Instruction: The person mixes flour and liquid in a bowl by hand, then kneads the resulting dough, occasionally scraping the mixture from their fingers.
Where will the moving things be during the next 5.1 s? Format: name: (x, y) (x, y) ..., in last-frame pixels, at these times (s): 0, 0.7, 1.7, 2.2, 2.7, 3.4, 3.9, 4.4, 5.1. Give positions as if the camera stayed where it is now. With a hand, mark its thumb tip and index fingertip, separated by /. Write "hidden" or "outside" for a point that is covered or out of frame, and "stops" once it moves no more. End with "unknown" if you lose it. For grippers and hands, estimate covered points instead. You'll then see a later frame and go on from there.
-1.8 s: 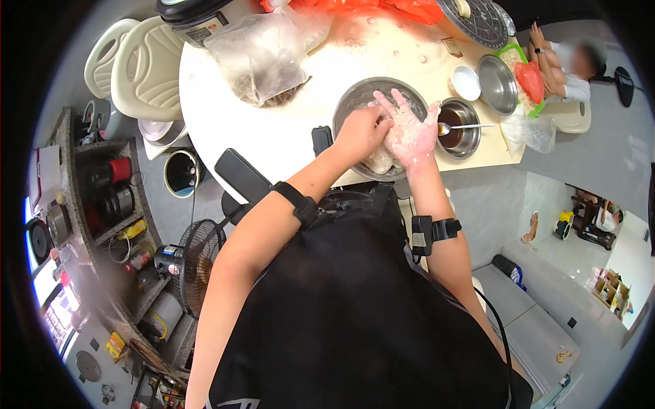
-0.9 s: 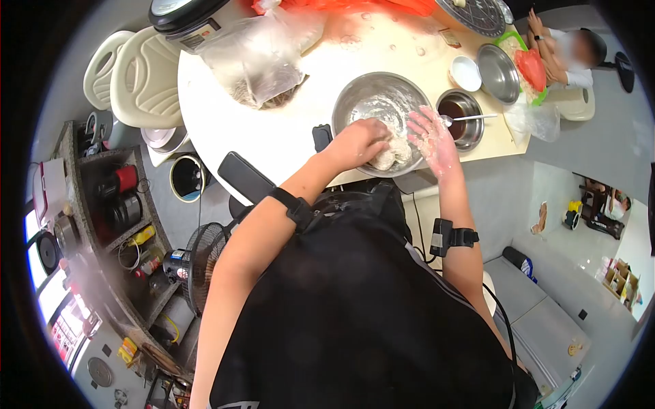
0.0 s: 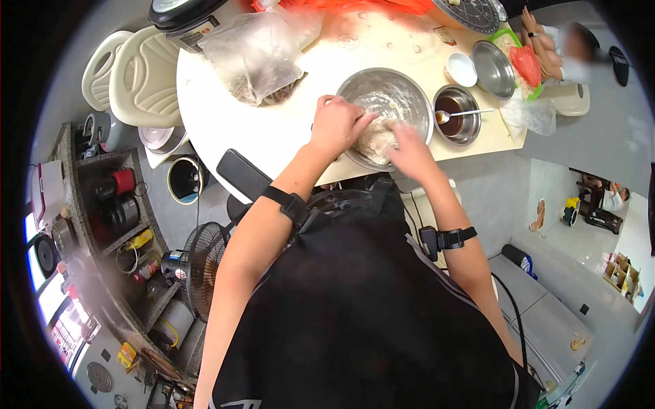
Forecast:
lump of dough: (377, 141) (386, 114) (382, 121) (380, 134) (381, 133) (376, 138) (367, 124) stops
left hand: (363, 118)/(362, 110) (355, 104)/(350, 85) (350, 88)/(339, 84) (347, 86)/(344, 87) (342, 85)/(338, 87) (343, 92)/(340, 96) (339, 91)/(338, 96) (439, 119)/(430, 122) (441, 127)/(430, 140)
right hand: (382, 146)/(389, 125) (386, 115)/(393, 100) (374, 123)/(379, 104) (363, 119)/(366, 111) (374, 126)/(378, 113) (360, 132)/(365, 121) (375, 107)/(370, 93) (462, 74)/(448, 73) (521, 57)/(501, 52)

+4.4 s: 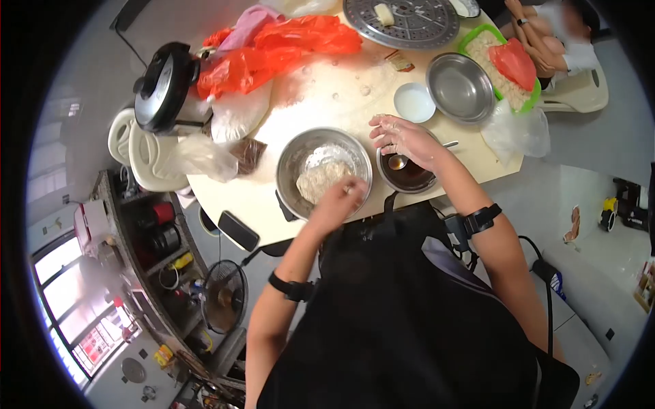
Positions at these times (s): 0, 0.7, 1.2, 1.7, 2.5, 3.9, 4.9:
lump of dough: (322, 182) (322, 182) (322, 182) (322, 182) (324, 183) (338, 179) (322, 182)
small steel bowl of brown sauce with spoon: (408, 164) (406, 162) (417, 163) (337, 86) (333, 86) stops
left hand: (360, 185)/(360, 184) (397, 174)/(393, 186) (400, 180)/(402, 187) (330, 110)/(337, 116) (315, 99)/(314, 110) (316, 191)/(311, 177) (317, 196)/(309, 155)
right hand: (382, 126)/(370, 127) (447, 80)/(407, 89) (530, 112)/(492, 84) (558, 119)/(486, 53) (314, 195)/(310, 178) (353, 189)/(351, 167) (339, 201)/(328, 189)

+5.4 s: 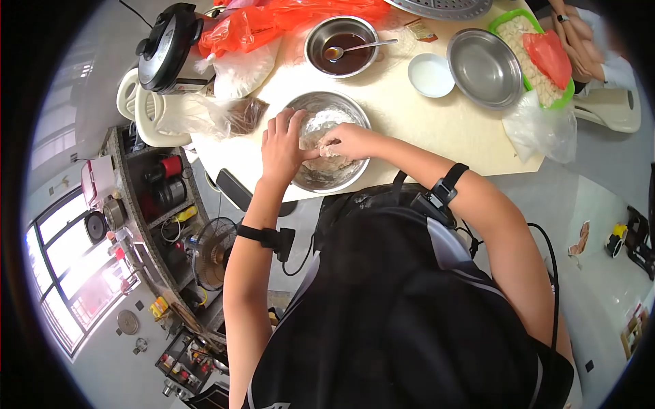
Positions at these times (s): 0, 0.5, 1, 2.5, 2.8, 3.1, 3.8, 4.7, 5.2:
lump of dough: (327, 152) (317, 151) (330, 147) (323, 148) (316, 156) (311, 159) (313, 145) (324, 144) (321, 152)
left hand: (319, 152)/(302, 111) (303, 153)/(283, 121) (311, 159)/(282, 118) (279, 138)/(272, 125) (277, 129)/(272, 126) (282, 128)/(273, 124) (285, 134)/(278, 127) (280, 131)/(278, 130) (273, 142)/(275, 148)
right hand: (325, 155)/(320, 152) (329, 152)/(323, 147) (339, 151)/(333, 126) (318, 132)/(316, 119) (297, 144)/(304, 131) (308, 168)/(301, 136) (321, 165)/(313, 138) (309, 157)/(310, 148) (305, 150)/(308, 129)

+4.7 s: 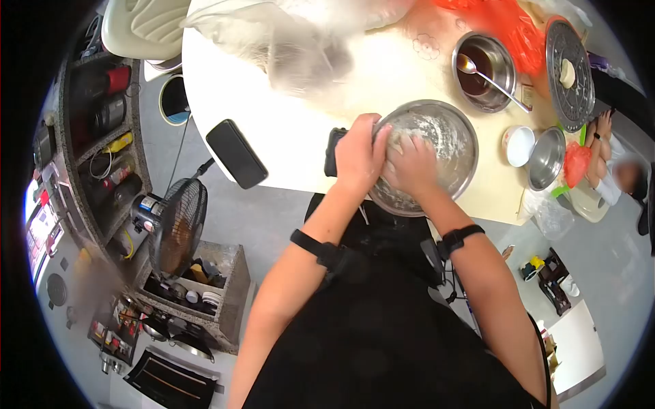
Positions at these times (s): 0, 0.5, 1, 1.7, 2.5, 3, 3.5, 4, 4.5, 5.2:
large steel mixing bowl: (422, 157) (424, 169) (425, 162) (425, 164) (427, 164) (429, 167) (427, 172) (431, 174) (438, 181) (437, 178)
lump of dough: (404, 153) (404, 165) (421, 186) (431, 188) (433, 180) (430, 180) (413, 168) (419, 186) (417, 194) (419, 175)
left hand: (388, 128)/(379, 122) (378, 142)/(366, 144) (379, 146)/(360, 146) (390, 145)/(364, 142) (393, 154)/(365, 150) (394, 151)/(365, 150) (378, 149)/(368, 155) (379, 154)/(368, 160) (396, 150)/(376, 157) (392, 145)/(380, 162)
right hand: (382, 160)/(387, 151) (392, 158)/(400, 130) (412, 205)/(413, 183) (423, 198)/(415, 182) (436, 195)/(428, 164) (418, 182)/(425, 170) (391, 150)/(391, 135) (404, 197)/(416, 170) (409, 200)/(413, 179) (396, 165)/(395, 148)

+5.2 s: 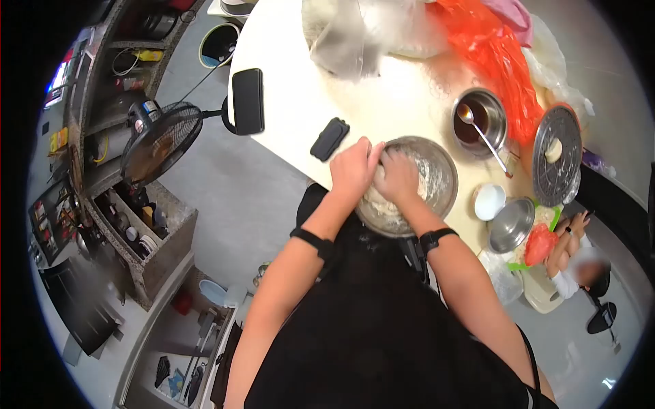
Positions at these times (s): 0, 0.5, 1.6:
left hand: (380, 143)/(363, 154) (366, 173)/(354, 180) (378, 161)/(365, 172)
right hand: (375, 169)/(380, 156) (402, 160)/(415, 147) (378, 182)/(387, 172)

